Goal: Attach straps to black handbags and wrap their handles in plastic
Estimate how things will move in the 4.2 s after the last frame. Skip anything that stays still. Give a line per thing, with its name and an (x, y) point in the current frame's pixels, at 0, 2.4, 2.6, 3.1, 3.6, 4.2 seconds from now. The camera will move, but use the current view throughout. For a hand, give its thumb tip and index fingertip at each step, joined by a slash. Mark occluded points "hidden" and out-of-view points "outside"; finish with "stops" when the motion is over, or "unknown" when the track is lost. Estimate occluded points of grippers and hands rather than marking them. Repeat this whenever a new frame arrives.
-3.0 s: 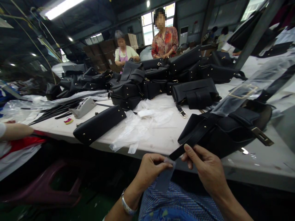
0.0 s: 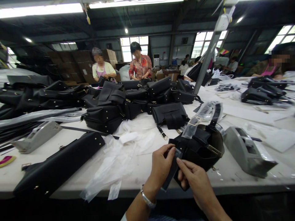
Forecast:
black handbag with plastic-wrapped handle: (199, 149) (200, 150) (195, 157) (195, 157) (193, 158) (197, 156)
small clear plastic sleeve: (171, 170) (178, 166) (176, 167) (177, 166) (176, 167) (177, 169)
left hand: (174, 148)/(176, 148) (181, 170)/(184, 175) (181, 170)/(179, 172) (184, 171)/(179, 172) (182, 172)/(177, 172) (179, 172)/(181, 172)
right hand: (176, 159)/(176, 172) (179, 172)/(178, 179) (219, 161)/(212, 163) (265, 146)/(257, 153) (278, 166)/(272, 166) (198, 183)/(195, 192)

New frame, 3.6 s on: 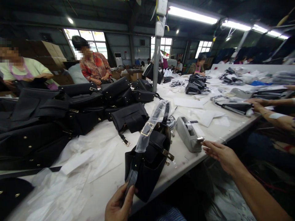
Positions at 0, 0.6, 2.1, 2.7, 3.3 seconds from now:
black handbag with plastic-wrapped handle: (148, 162) (150, 159) (148, 158) (148, 164) (152, 153)
small clear plastic sleeve: (131, 182) (132, 184) (133, 193) (134, 187) (163, 202)
left hand: (136, 186)/(135, 185) (133, 188)/(136, 184) (130, 195)/(137, 207) (130, 187)/(137, 202) (112, 190)/(121, 181)
right hand: (204, 142)/(202, 143) (146, 197)/(147, 205) (129, 194)/(123, 190) (163, 148)/(159, 148) (137, 68)/(138, 92)

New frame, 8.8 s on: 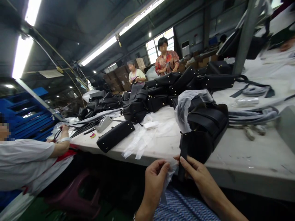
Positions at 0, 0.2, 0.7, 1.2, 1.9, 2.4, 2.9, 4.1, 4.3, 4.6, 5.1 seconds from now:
black handbag with plastic-wrapped handle: (204, 130) (203, 129) (201, 129) (201, 129) (202, 131) (200, 128) (197, 127) (197, 130) (197, 129) (198, 132) (197, 134)
small clear plastic sleeve: (169, 174) (166, 178) (164, 177) (166, 175) (169, 173) (177, 158) (178, 155) (181, 149) (176, 158) (181, 147) (181, 147)
left hand: (170, 162)/(170, 163) (169, 167)/(168, 167) (167, 171)/(165, 171) (169, 169)/(167, 169) (170, 163)/(171, 163) (180, 144)/(180, 145) (179, 139)/(180, 140) (178, 157)/(182, 150) (172, 147)/(177, 150) (183, 151)/(183, 151) (182, 153)/(181, 149)
right hand: (179, 158)/(174, 158) (179, 159)/(174, 158) (175, 153)/(172, 152) (175, 152)/(171, 152) (174, 152)/(171, 151) (183, 146)/(184, 151) (181, 141)/(184, 150) (181, 143)/(184, 153) (181, 143)/(182, 152) (197, 144)/(199, 151) unknown

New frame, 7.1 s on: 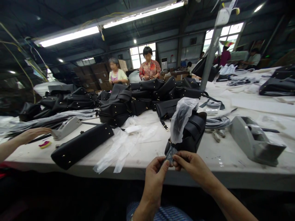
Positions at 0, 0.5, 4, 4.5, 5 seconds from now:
black handbag with gold clasp: (165, 109) (165, 109) (177, 108) (184, 149) (187, 148)
left hand: (170, 159)/(171, 161) (172, 161)/(174, 169) (166, 98)/(163, 98) (162, 126)/(164, 129) (195, 153)/(198, 144)
right hand: (172, 155)/(174, 164) (170, 156)/(168, 158) (205, 147)/(202, 142) (221, 146)/(206, 142) (218, 148)/(205, 145)

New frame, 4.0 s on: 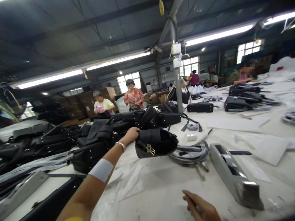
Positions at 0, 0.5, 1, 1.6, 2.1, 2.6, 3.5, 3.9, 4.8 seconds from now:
black handbag with gold clasp: (156, 142) (164, 212) outside (159, 213) (161, 219) (162, 205) (162, 215) stops
black strap in plastic sleeve: hidden hidden hidden hidden (177, 143) (188, 153) (169, 188) (170, 185) (151, 190)
left hand: (143, 135)/(141, 134) (139, 177)/(142, 178) outside outside outside outside/(178, 220) (135, 148)/(138, 145) (122, 151)/(125, 147) outside/(177, 205)
right hand: (188, 197)/(185, 188) (198, 204)/(187, 191) (198, 204)/(188, 195) (188, 164)/(187, 161) (183, 147)/(182, 146) (186, 157)/(188, 160) outside outside/(195, 205) outside

